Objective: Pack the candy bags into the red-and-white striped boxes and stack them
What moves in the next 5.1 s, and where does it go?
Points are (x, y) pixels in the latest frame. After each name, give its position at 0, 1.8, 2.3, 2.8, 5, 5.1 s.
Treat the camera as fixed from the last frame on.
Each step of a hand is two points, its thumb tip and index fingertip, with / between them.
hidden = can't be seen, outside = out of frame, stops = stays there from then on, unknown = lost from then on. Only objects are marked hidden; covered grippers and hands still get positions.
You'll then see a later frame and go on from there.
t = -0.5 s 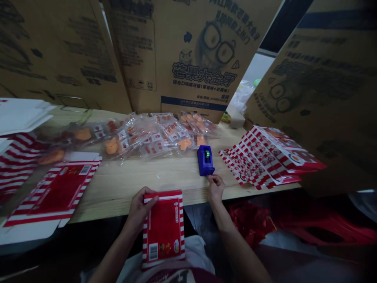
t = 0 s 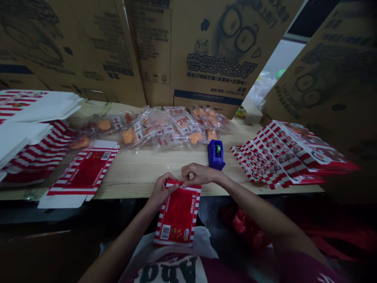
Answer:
red-and-white striped box: (178, 214) (370, 118) (316, 118) stops
red-and-white striped box: (84, 173) (84, 173) (84, 173) (73, 176) (166, 178) (167, 178)
right hand: (182, 187)/(188, 184) outside/(366, 136) unknown

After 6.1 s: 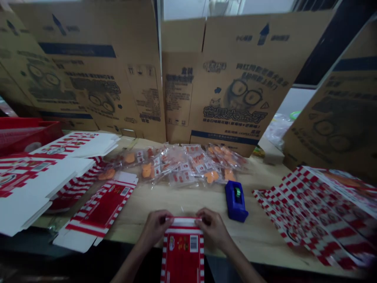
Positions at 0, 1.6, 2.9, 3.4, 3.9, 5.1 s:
red-and-white striped box: (183, 255) (178, 250) (160, 262) (169, 220) (167, 221) (160, 226)
clear candy bag: (205, 167) (205, 167) (205, 167) (203, 167) (197, 174) (203, 218)
left hand: (174, 218)/(174, 221) (174, 210)/(176, 206) (183, 230)/(185, 235) (146, 224)/(140, 217) (173, 248)/(179, 204) (170, 250)/(171, 208)
right hand: (196, 221)/(196, 220) (244, 218)/(242, 221) (186, 239)/(181, 237) (198, 176)/(196, 179) (198, 171)/(196, 175) (193, 206)/(184, 205)

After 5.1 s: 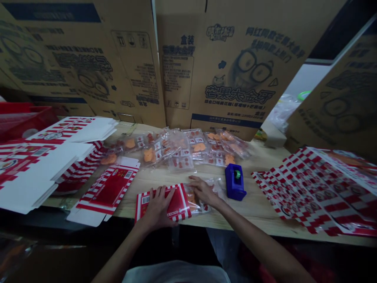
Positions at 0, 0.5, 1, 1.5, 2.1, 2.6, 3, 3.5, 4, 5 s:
red-and-white striped box: (163, 204) (164, 205) (171, 205) (185, 236) (186, 240) (184, 244) stops
clear candy bag: (203, 197) (193, 199) hidden hidden hidden hidden hidden hidden hidden hidden
left hand: (174, 224)/(173, 189) (172, 226)/(173, 190) (184, 211)/(168, 182) (179, 217)/(175, 194) (178, 218)/(177, 195) (176, 207)/(174, 213) (175, 202)/(171, 211) (178, 211)/(177, 206) (176, 206)/(172, 213) (173, 205)/(170, 207)
right hand: (194, 187)/(186, 186) (196, 194)/(198, 185) (193, 202)/(202, 200) (201, 211)/(202, 196) (200, 207)/(200, 196) (198, 206)/(193, 209) (197, 202)/(196, 205) (199, 207)/(202, 195) (197, 205)/(198, 211) (191, 204)/(195, 207)

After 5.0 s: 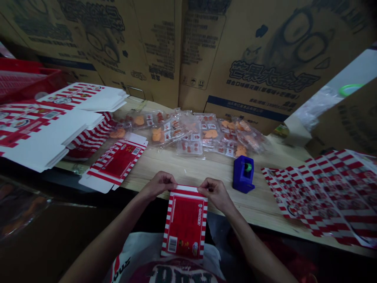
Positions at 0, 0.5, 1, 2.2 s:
red-and-white striped box: (186, 222) (187, 225) (189, 226) (193, 227)
left hand: (179, 187)/(176, 188) (182, 191)/(181, 194) (185, 190)/(184, 194) (196, 193)/(195, 196)

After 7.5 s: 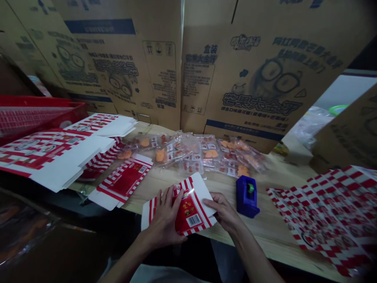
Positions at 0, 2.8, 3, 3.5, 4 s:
red-and-white striped box: (180, 211) (189, 210) (187, 231) (186, 239) (185, 239)
left hand: (181, 234)/(182, 191) (180, 207)/(179, 194) (179, 206)/(175, 188) (178, 198)/(177, 199) (179, 200)/(179, 196)
right hand: (201, 199)/(199, 201) (203, 211)/(209, 195) (202, 213)/(205, 198) (205, 206)/(201, 201) (204, 207)/(204, 203)

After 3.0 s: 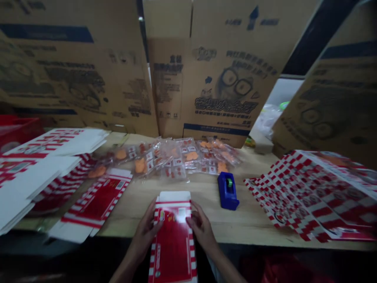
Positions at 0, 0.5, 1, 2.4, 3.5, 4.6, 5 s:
red-and-white striped box: (173, 242) (173, 251) (172, 252) (176, 254) (175, 258) (176, 257) (165, 245)
left hand: (162, 218)/(157, 198) (160, 209)/(161, 210) (163, 211)/(163, 206) (166, 211)/(169, 212) (167, 217)/(168, 222) (171, 215)/(169, 211) (170, 203)/(169, 200)
right hand: (187, 218)/(190, 201) (190, 210)/(186, 206) (188, 211)/(189, 208) (188, 212)/(189, 210) (189, 217)/(190, 221) (235, 203)/(233, 205) (234, 209)/(234, 213)

